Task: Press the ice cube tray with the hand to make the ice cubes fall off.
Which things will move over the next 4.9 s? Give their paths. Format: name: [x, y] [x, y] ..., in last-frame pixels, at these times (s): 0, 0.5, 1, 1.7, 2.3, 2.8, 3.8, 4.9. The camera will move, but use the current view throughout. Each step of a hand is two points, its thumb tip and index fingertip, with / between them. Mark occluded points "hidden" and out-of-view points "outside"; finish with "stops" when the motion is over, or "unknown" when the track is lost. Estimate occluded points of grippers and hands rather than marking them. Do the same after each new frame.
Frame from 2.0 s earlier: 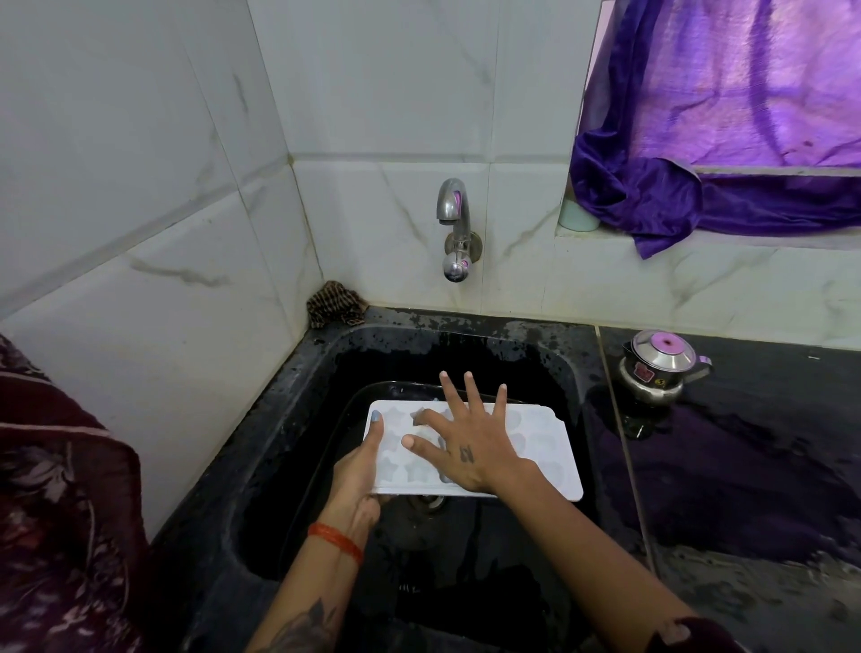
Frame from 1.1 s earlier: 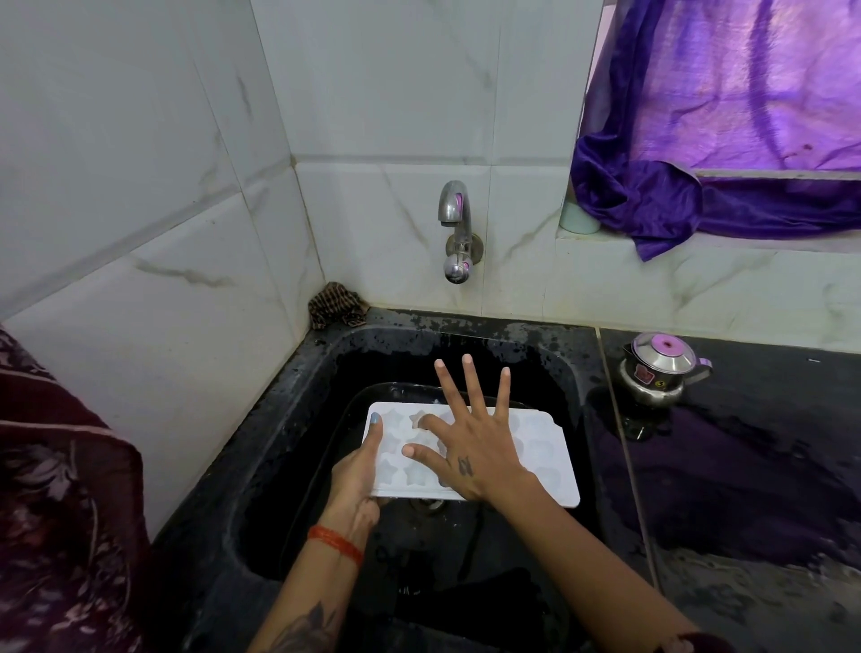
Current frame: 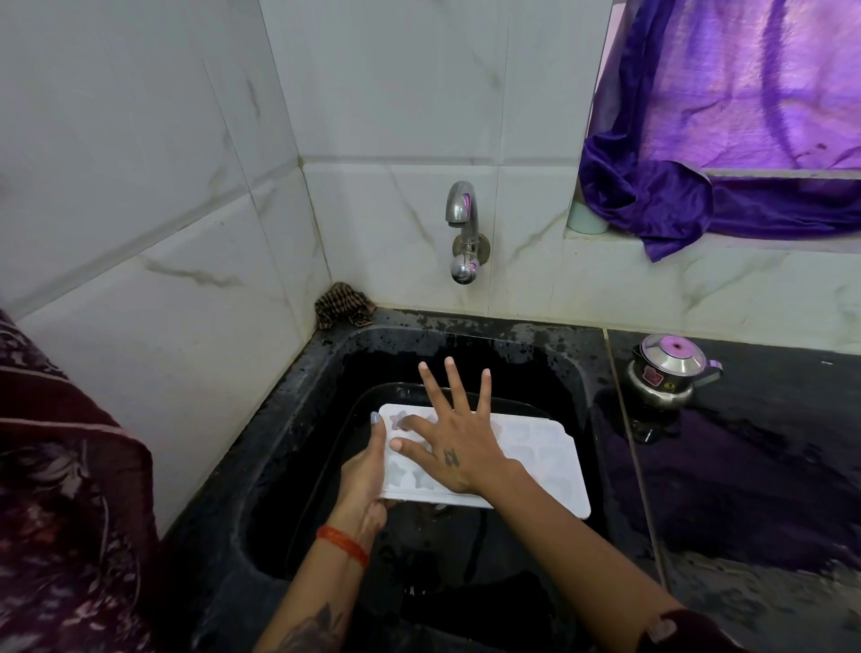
white ice cube tray: [479, 459] [480, 453] [481, 450] [484, 452] [459, 441] [445, 424] [450, 420] [453, 419]
left hand: [384, 408]/[409, 439] [377, 412]/[407, 440] [377, 406]/[407, 433] [395, 415]/[412, 436] [379, 405]/[394, 432] [368, 390]/[381, 414] [373, 385]/[384, 408] [376, 384]/[389, 406]
right hand: [389, 439]/[392, 419] [390, 436]/[394, 419] [389, 434]/[390, 414] [390, 456]/[390, 423] [418, 435]/[418, 407] [502, 425]/[513, 416] [509, 422]/[511, 413] [512, 422]/[524, 417]

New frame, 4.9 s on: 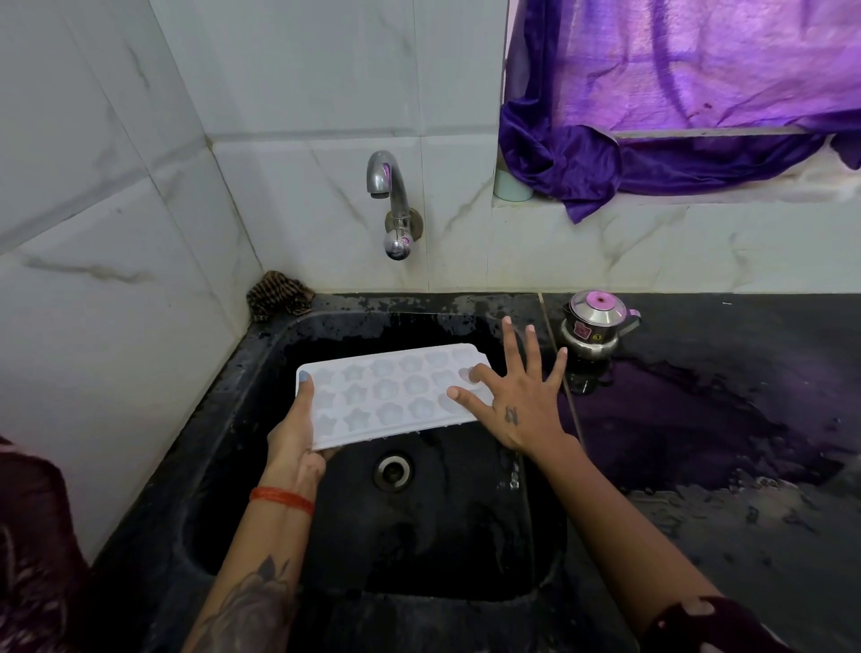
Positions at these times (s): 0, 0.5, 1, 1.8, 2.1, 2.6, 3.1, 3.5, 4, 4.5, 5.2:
left hand: [316, 368]/[332, 389] [317, 371]/[331, 393] [316, 366]/[330, 387] [320, 367]/[334, 388] [322, 368]/[336, 389] [323, 369]/[337, 390] [324, 368]/[340, 388] [325, 368]/[340, 389] [328, 365]/[349, 385] stops
right hand: [453, 386]/[467, 382] [448, 391]/[463, 385] [444, 381]/[451, 371] [434, 394]/[440, 380] [437, 398]/[436, 384] [435, 394]/[445, 382] [437, 394]/[448, 389] [418, 392]/[429, 382] [415, 398]/[426, 388] stops

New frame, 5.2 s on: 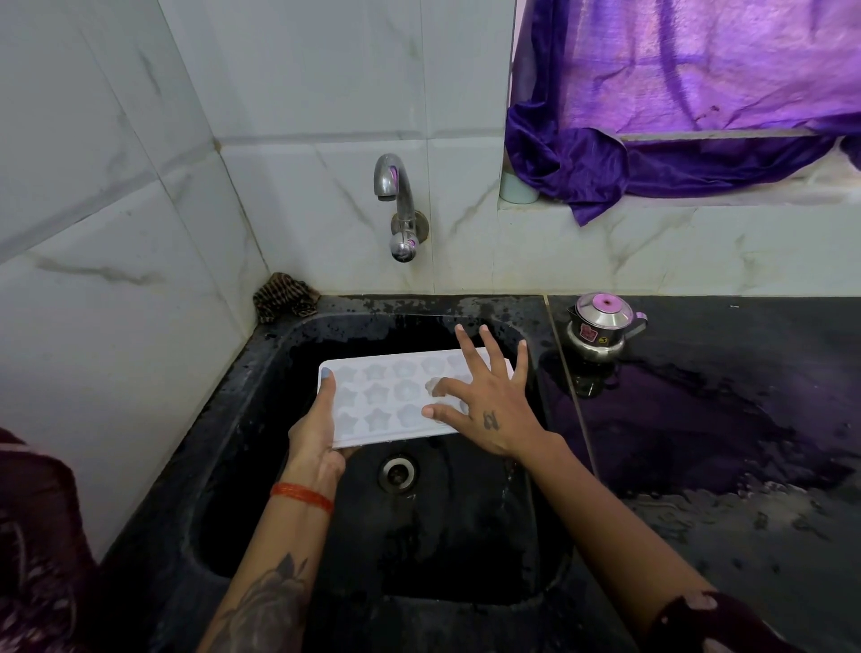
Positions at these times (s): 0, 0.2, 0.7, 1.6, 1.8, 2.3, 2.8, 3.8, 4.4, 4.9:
white ice cube tray: [421, 394] [422, 394] [426, 395] [427, 396] [429, 397] [428, 397] [435, 396] [439, 401] stops
left hand: [338, 367]/[354, 388] [339, 366]/[355, 389] [341, 367]/[359, 387] [342, 368]/[360, 388] [342, 368]/[362, 388] [342, 369]/[361, 389] [346, 367]/[368, 389] [350, 370]/[368, 389] [351, 372]/[369, 391] [360, 364]/[371, 389]
right hand: [422, 404]/[428, 392] [421, 398]/[431, 380] [398, 407]/[397, 392] [402, 410]/[401, 396] [401, 410]/[409, 395] [403, 410]/[400, 398] [381, 407]/[389, 390] [374, 420]/[377, 401] [375, 420]/[379, 403] [348, 420]/[354, 400]

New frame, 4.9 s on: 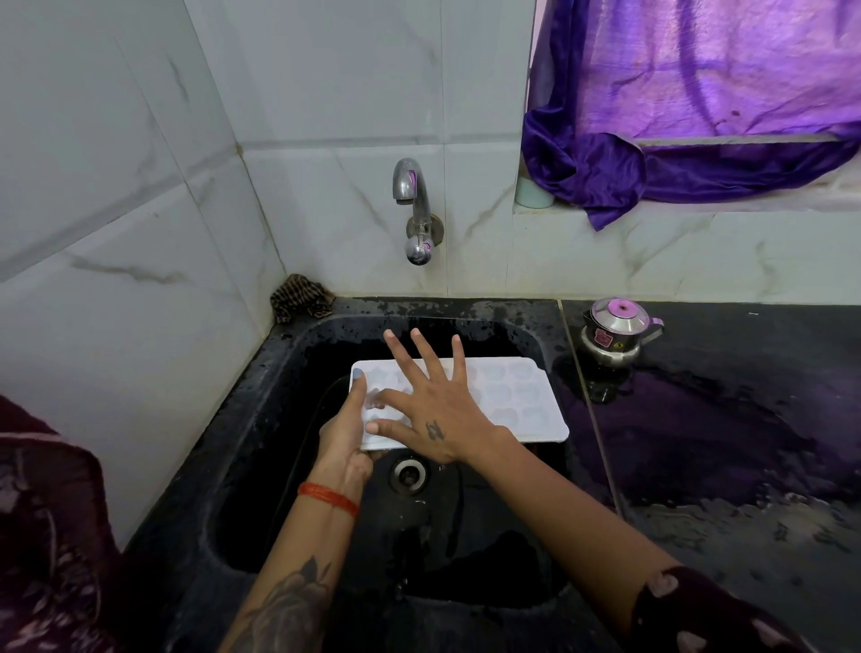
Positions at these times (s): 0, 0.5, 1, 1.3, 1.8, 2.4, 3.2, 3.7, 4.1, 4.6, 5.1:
white ice cube tray: [456, 401] [458, 403] [457, 402] [455, 402] [427, 394] [410, 383] stops
left hand: [376, 365]/[386, 390] [372, 369]/[387, 385] [371, 369]/[386, 383] [376, 369]/[383, 389] [344, 363]/[365, 385] [329, 359]/[349, 379] [327, 359]/[346, 382] stops
right hand: [364, 419]/[369, 400] [364, 421]/[372, 401] [362, 423]/[370, 400] [364, 422]/[364, 399] [440, 389]/[445, 373] [486, 393]/[485, 385] [483, 399]/[475, 395] [482, 395]/[491, 388] [483, 397]/[477, 393] [483, 400]/[487, 392] [481, 405]/[492, 407]

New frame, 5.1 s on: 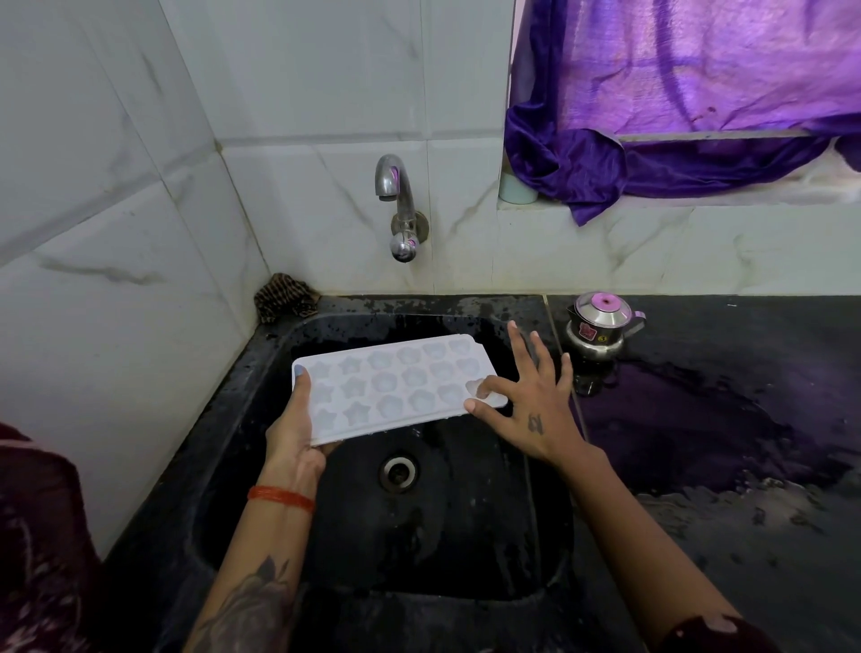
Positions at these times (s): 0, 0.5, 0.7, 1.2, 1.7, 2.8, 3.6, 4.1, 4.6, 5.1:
right hand: [468, 400]/[478, 402] [458, 391]/[464, 375] [443, 395]/[443, 395] [445, 404]/[454, 409] [443, 406]/[440, 406] [444, 409]/[452, 414] [415, 413]/[419, 404] [416, 416]/[423, 414] [418, 415]/[416, 407] [418, 412]/[432, 414]

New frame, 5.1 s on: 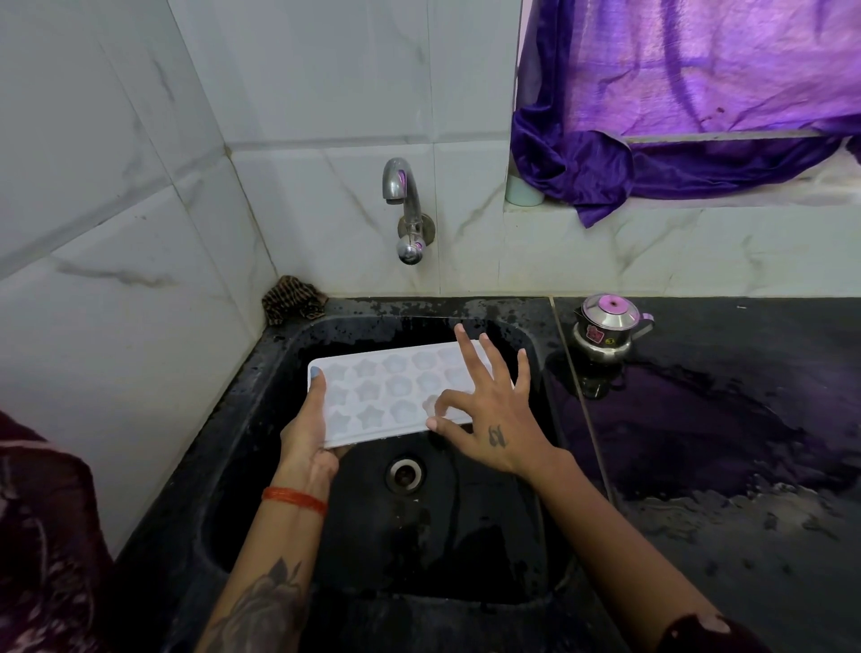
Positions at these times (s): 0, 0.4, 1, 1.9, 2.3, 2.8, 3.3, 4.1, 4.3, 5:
white ice cube tray: [412, 390] [412, 391] [417, 393] [421, 393] [424, 394] [423, 393] [426, 395] [434, 396] stops
left hand: [328, 366]/[346, 388] [330, 366]/[346, 388] [332, 368]/[352, 388] [338, 368]/[356, 388] [339, 369]/[357, 387] [338, 367]/[356, 388] [341, 371]/[361, 391] [347, 369]/[366, 388] stops
right hand: [425, 414]/[439, 416] [426, 415]/[421, 412] [406, 410]/[410, 408] [398, 420]/[402, 414] [398, 424]/[405, 421] [400, 420]/[400, 413] [402, 425]/[414, 424] [376, 432]/[379, 426] [378, 431]/[390, 427] [377, 431]/[388, 427]

